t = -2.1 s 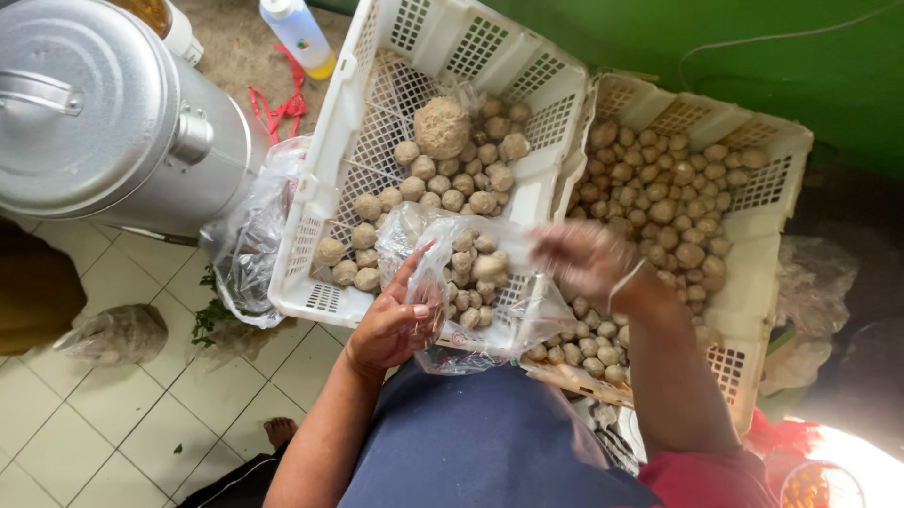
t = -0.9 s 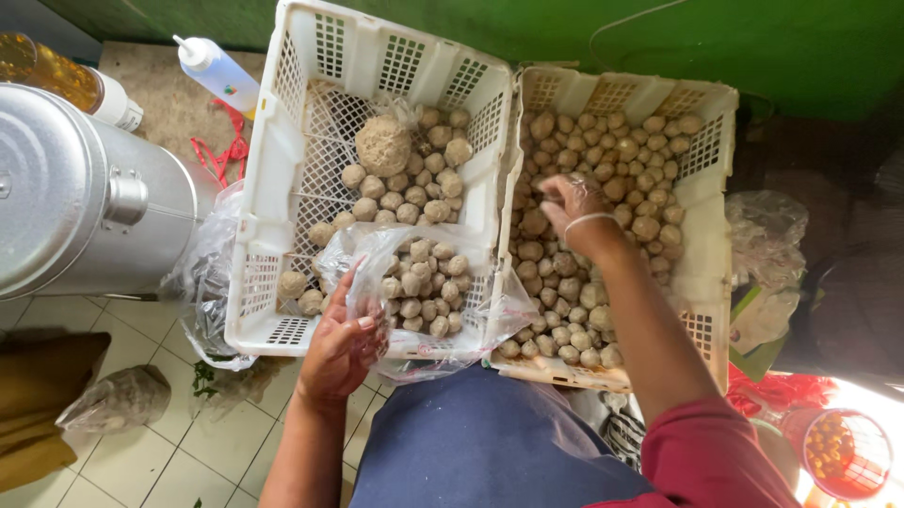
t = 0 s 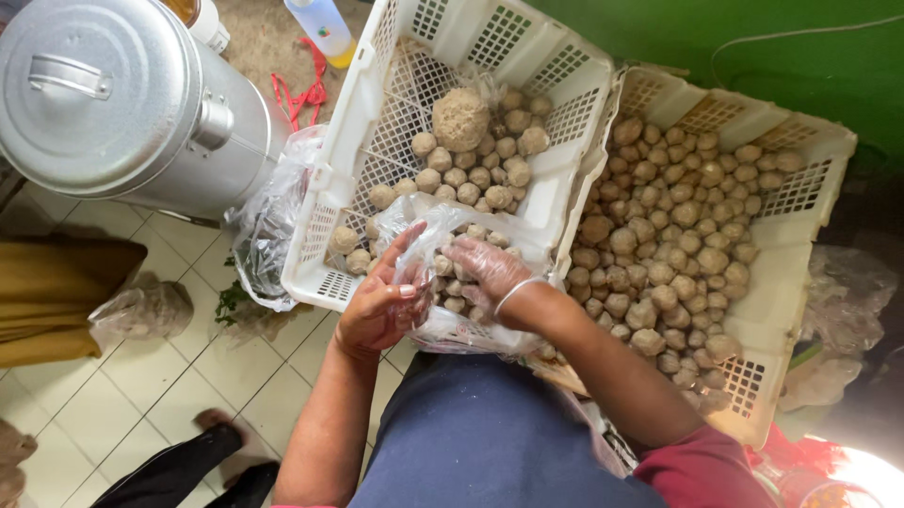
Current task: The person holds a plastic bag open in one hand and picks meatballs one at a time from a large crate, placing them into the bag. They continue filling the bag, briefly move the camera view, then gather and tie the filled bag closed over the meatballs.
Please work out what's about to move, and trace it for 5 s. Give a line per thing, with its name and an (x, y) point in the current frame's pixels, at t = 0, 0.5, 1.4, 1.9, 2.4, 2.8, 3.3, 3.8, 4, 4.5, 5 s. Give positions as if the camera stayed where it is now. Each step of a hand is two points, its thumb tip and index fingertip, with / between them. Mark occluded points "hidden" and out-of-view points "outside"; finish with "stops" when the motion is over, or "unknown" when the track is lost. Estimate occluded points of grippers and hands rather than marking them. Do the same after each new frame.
clear plastic bag of meatballs: (459, 279) (465, 276) (468, 278) (474, 280) stops
left hand: (410, 292)/(423, 225) (417, 292)/(429, 223) (408, 292)/(420, 223) (411, 293)/(425, 224) (417, 295)/(431, 226) (418, 297)/(430, 229) (432, 292)/(442, 225) (431, 296)/(445, 230) (423, 293)/(435, 238) (410, 292)/(423, 236) (413, 289)/(428, 231)
right hand: (461, 287)/(441, 247) (444, 279)/(425, 257) (544, 285)/(533, 257) (616, 215)/(599, 189) (561, 248)/(553, 230) (587, 212)/(591, 206) (627, 277)/(619, 273) (639, 178)/(647, 165) (639, 174)/(639, 165) (564, 249)/(559, 228) (614, 175)/(624, 150)

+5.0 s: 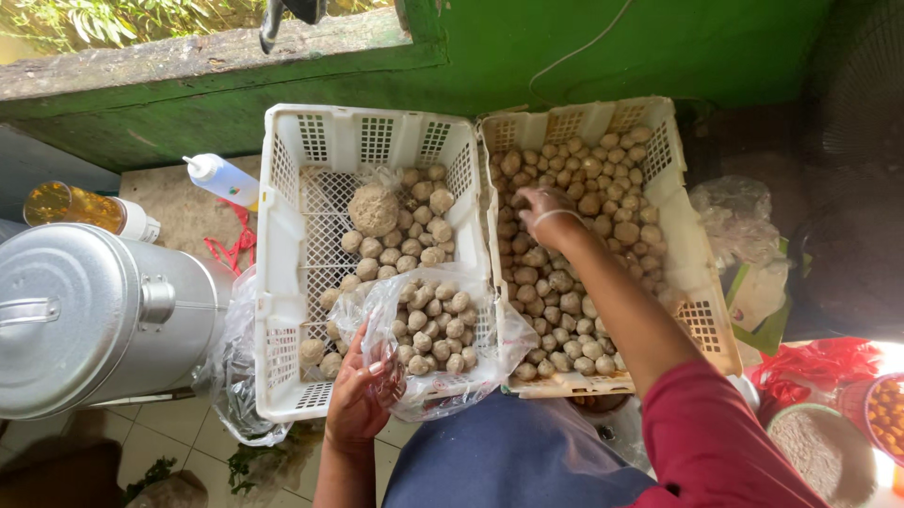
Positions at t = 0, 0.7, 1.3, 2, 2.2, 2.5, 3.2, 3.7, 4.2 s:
right hand: (509, 203)/(507, 181) (474, 308)/(449, 285) (527, 214)/(526, 201) (529, 227)/(525, 217) (530, 223)/(534, 222) (559, 241)/(564, 241) (498, 262)/(488, 252) (614, 205)/(612, 196) (504, 308)/(489, 291)

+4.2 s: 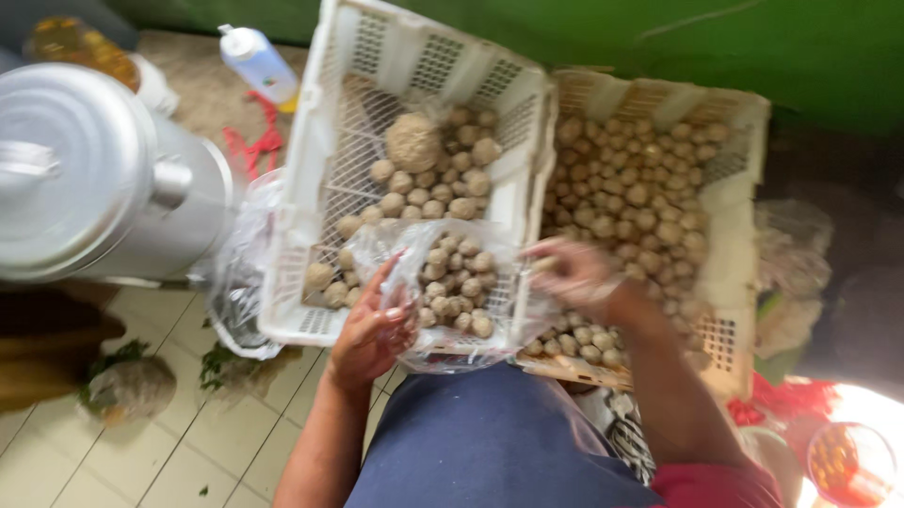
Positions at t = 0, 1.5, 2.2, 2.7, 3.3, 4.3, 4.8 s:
right hand: (531, 280)/(519, 258) (622, 192)/(627, 191) (573, 186)/(571, 170) (579, 214)/(572, 205) (576, 179)/(577, 160) (563, 192)/(560, 181) (577, 191)/(569, 183)

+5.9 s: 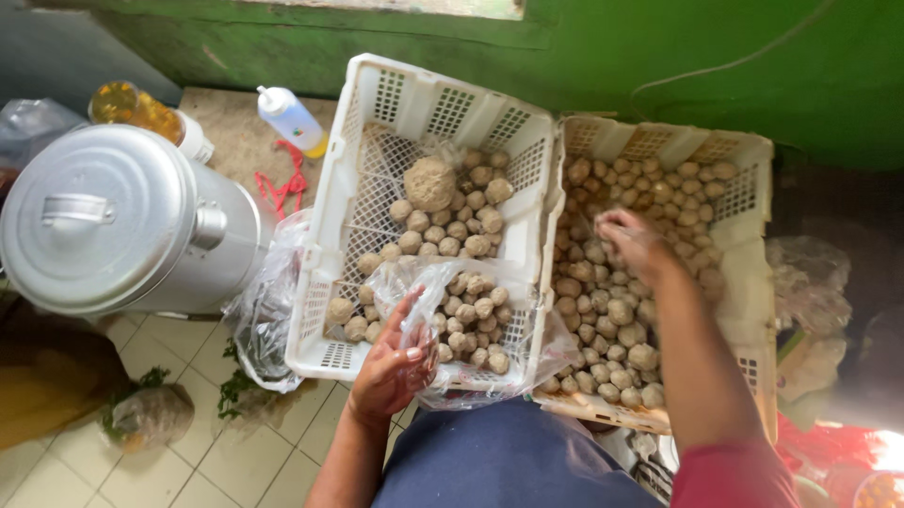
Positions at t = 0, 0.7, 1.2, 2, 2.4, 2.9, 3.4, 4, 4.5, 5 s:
left hand: (417, 353)/(423, 287) (411, 349)/(411, 289) (408, 352)/(411, 295) (390, 354)/(392, 296) (398, 348)/(402, 289) (414, 342)/(421, 283) (421, 341)/(428, 285) (413, 343)/(418, 286) stops
right hand: (591, 222)/(586, 221) (573, 242)/(563, 230) (541, 292)/(531, 274) (587, 212)/(610, 169) (571, 281)/(563, 255) (598, 261)/(598, 247) (559, 308)/(554, 304) (567, 280)/(566, 270) (482, 328)/(462, 293) (573, 266)/(563, 248)

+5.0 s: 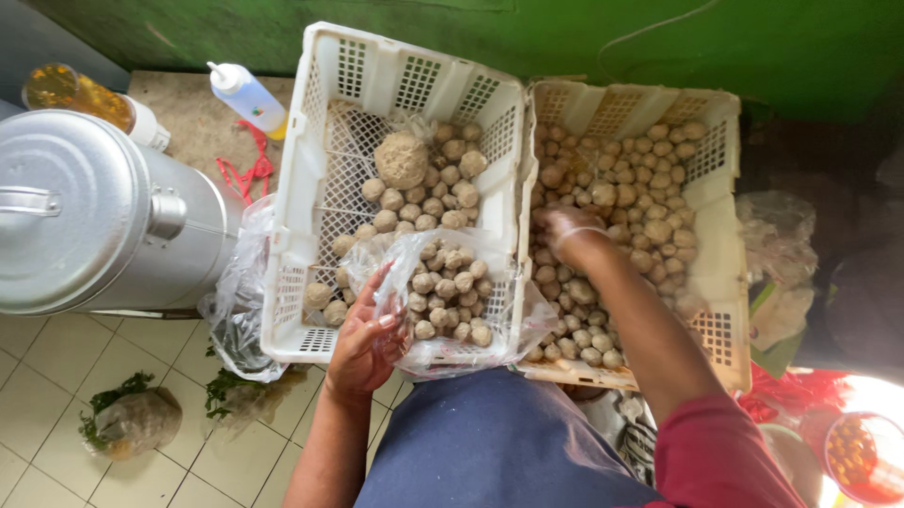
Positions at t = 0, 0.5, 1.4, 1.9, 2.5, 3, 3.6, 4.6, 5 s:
right hand: (550, 236)/(539, 218) (499, 255)/(492, 239) (460, 312)/(440, 279) (564, 260)/(561, 252) (519, 221)/(514, 218) (571, 221)/(567, 213) (534, 305)/(523, 287) (532, 315)/(520, 294) (589, 234)/(588, 228)

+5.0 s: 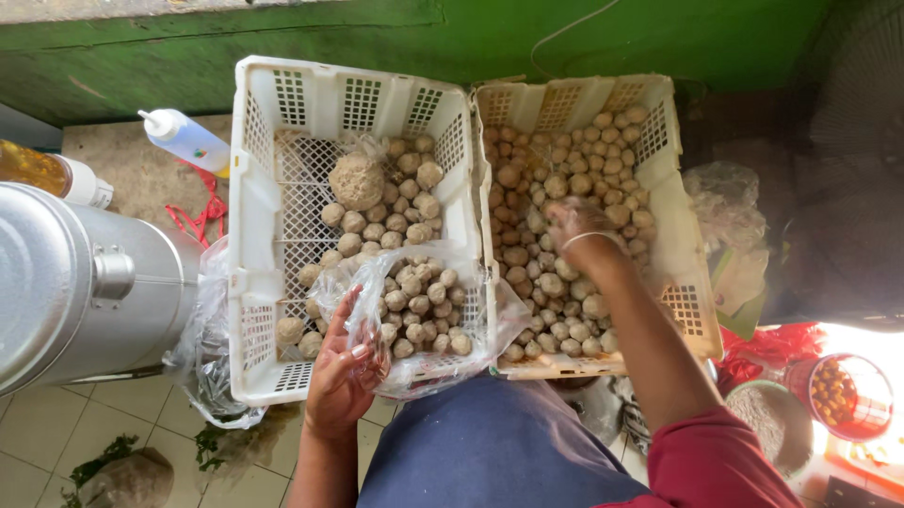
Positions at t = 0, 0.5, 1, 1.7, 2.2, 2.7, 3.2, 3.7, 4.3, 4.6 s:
small round meatball: hidden hidden hidden hidden hidden hidden hidden (597, 224) (529, 251) hidden
left hand: (361, 352)/(360, 287) (364, 350)/(361, 287) (359, 352)/(350, 290) (360, 344)/(347, 287) (350, 350)/(345, 293) (344, 359)/(344, 303) (346, 358)/(346, 301) (354, 352)/(355, 293) (364, 343)/(360, 279) (360, 345)/(355, 282)
right hand: (549, 226)/(548, 220) (504, 298)/(493, 279) (512, 211)/(506, 202) (400, 330)/(372, 295) (522, 213)/(553, 177) (580, 147)/(613, 114) (540, 190)/(559, 167) (586, 226)/(582, 219) (517, 266)/(509, 250) (476, 246)/(470, 239)

